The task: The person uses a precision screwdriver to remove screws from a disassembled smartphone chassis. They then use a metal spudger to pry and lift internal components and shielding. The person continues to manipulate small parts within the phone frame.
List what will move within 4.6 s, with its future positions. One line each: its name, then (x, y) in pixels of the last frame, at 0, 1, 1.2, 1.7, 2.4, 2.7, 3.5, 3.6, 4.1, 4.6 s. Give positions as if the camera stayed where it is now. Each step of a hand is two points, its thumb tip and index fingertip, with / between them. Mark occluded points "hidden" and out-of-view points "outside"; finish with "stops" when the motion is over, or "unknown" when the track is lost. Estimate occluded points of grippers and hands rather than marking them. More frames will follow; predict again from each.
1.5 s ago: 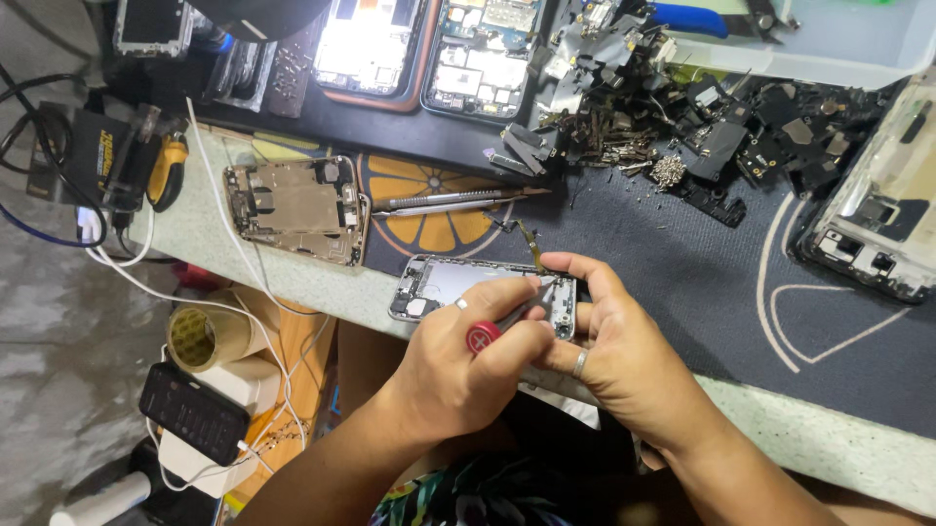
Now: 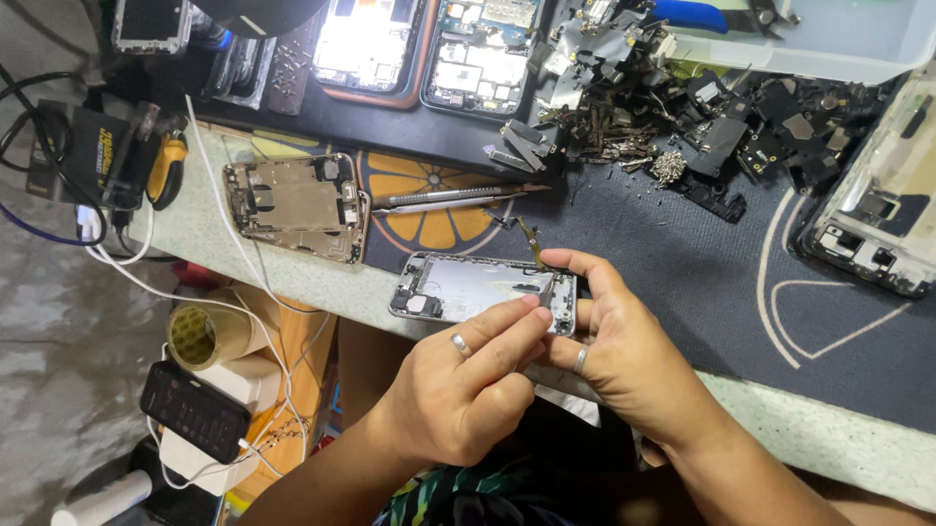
left hand: (529, 370)/(507, 372) (538, 379)/(539, 356) (547, 360)/(550, 332) (534, 341)/(523, 341) (540, 344)/(518, 354) (545, 341)/(524, 351) (551, 358)/(550, 333) (545, 357)/(545, 337) (549, 354)/(558, 327) (542, 349)/(553, 323)

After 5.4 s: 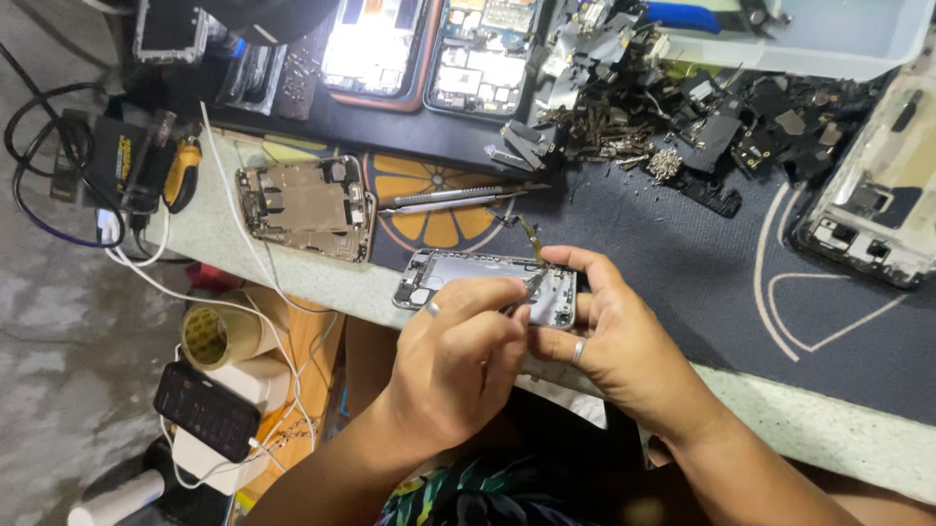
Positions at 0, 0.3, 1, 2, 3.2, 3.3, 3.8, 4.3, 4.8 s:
silver smartphone chassis: (486, 289) (511, 267) (506, 268) (506, 268) (500, 283) (505, 281) (513, 280) (510, 280) (501, 288)
precision screwdriver with red cap: (515, 302) (512, 290) (526, 265) (494, 277) (517, 283) (520, 279) (529, 275) stops
left hand: (524, 318)/(501, 314) (510, 317)/(464, 325) (530, 282)/(475, 282) (500, 293)/(460, 293) (525, 292)/(487, 285) (532, 289)/(491, 276) (544, 283)/(496, 269) (557, 282)/(520, 268) (556, 279)/(516, 272)
right hand: (532, 328)/(540, 258) (552, 316)/(565, 234) (623, 221)/(624, 202) (657, 185)/(665, 174) (549, 325)/(562, 272) (539, 332)/(561, 276) (538, 334)/(565, 281) (547, 335)/(564, 297) (545, 339)/(557, 300)

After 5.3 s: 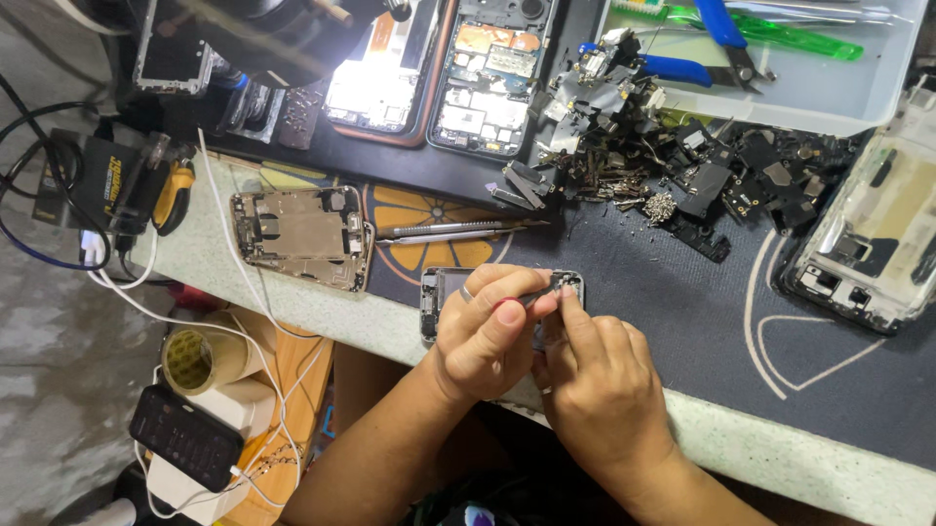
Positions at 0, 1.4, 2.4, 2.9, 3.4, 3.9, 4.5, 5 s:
silver smartphone chassis: (503, 307) (496, 311) (484, 304) stops
precision screwdriver with red cap: (529, 300) (462, 321) (469, 332) (476, 335) (480, 334) (482, 331) (485, 337) (483, 339)
left hand: (550, 295)/(521, 298) (474, 322)/(418, 336) (489, 335)/(437, 352) (499, 336)/(456, 352) (502, 338)/(463, 352) (501, 336)/(468, 352) (508, 336)/(465, 354) (495, 339)/(461, 353)
right hand: (538, 353)/(556, 318) (530, 357)/(542, 303) (553, 348)/(539, 311) stops

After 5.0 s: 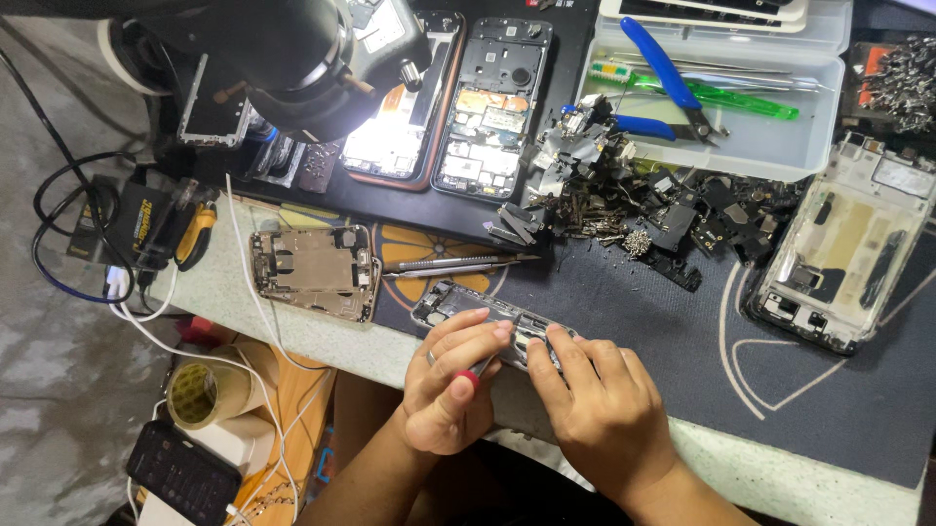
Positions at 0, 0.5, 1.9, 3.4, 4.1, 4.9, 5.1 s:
precision screwdriver with red cap: (488, 358) (494, 353) (496, 352) (495, 346) (472, 339) stops
left hand: (498, 361)/(471, 367) (514, 356)/(478, 374) (503, 356)/(482, 371) (517, 350)/(483, 375) (477, 346)/(418, 368) (471, 353)/(413, 363) (469, 351)/(411, 362)
right hand: (551, 372)/(542, 338) (552, 376)/(542, 339) (553, 375)/(542, 338) (548, 375)/(536, 342) (543, 378)/(532, 344) (614, 302)/(596, 286) (629, 270)/(634, 254)

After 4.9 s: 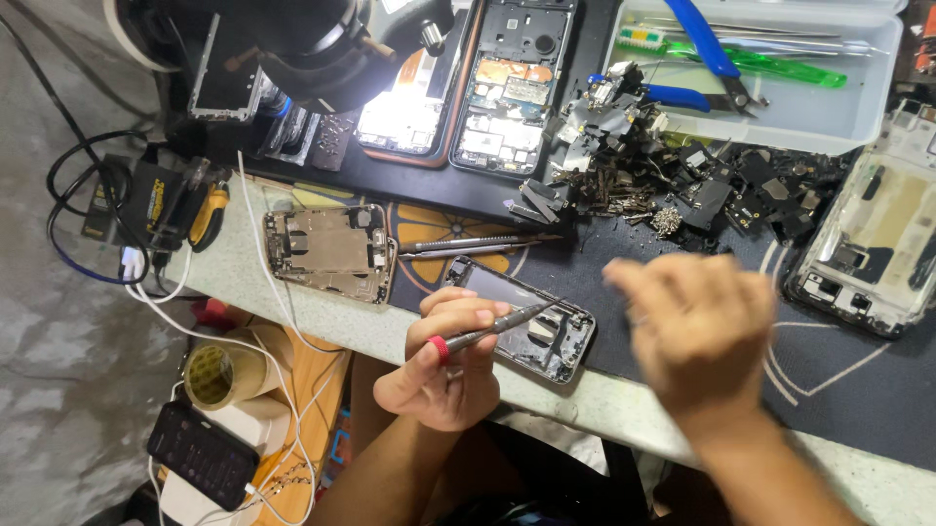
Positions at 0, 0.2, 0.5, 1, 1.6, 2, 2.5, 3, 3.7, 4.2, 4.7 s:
silver smartphone chassis: (518, 319) (518, 319) (516, 317) (505, 308) (497, 298) stops
precision screwdriver with red cap: (494, 326) (493, 324) (473, 315) (502, 341) (508, 349) (514, 349) (517, 349) (515, 345) (527, 355) (526, 352) (518, 345)
left hand: (490, 335)/(430, 344) (487, 333)/(428, 343) (470, 326)/(412, 336) (514, 340)/(475, 370) (524, 347)/(486, 368) (529, 345)/(497, 368) (531, 342)/(499, 365) (541, 349)/(501, 362) (520, 387)/(506, 387) (533, 380)/(502, 399) (550, 369)/(503, 377)
right hand: (638, 284)/(619, 266) (655, 250)/(660, 233) (551, 395)/(561, 325) (560, 366)/(563, 327) (552, 366)/(551, 333) (556, 366)/(552, 332) (556, 364)/(558, 333) (553, 363)/(561, 336) (561, 371)/(558, 352) (554, 370)/(554, 356) (553, 369)/(556, 354)

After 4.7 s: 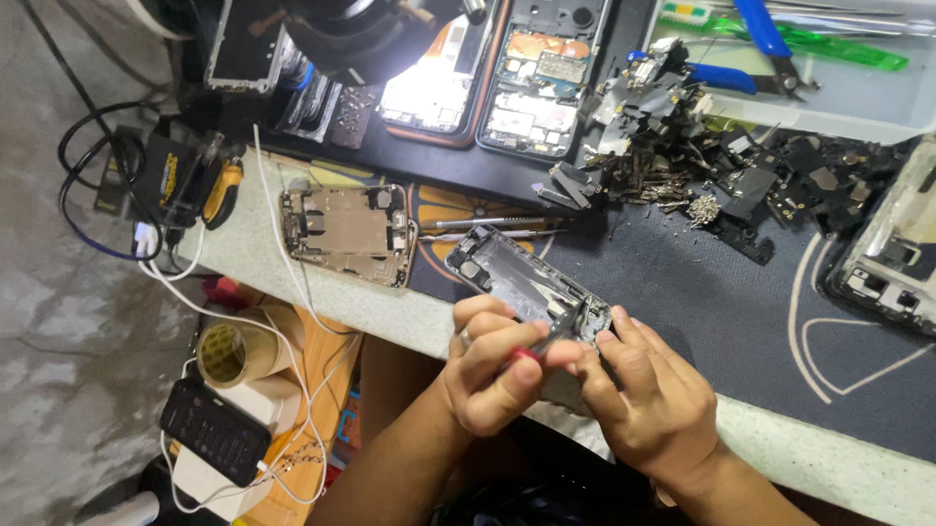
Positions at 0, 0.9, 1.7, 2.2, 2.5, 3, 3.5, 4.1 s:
precision screwdriver with red cap: (550, 335) (520, 308) (540, 309) (524, 293) (548, 294) (548, 296) (549, 305) (546, 304)
left hand: (580, 360)/(538, 368) (513, 322)/(465, 322) (522, 330)/(469, 323) (517, 311)/(468, 304) (537, 308)/(501, 300) (550, 306)/(520, 305) (556, 307)/(533, 314) (548, 317)/(519, 322)
right hand: (580, 359)/(584, 344) (590, 355)/(589, 333) (632, 278)/(640, 266) (627, 318)/(654, 264) (592, 356)/(619, 273) stops

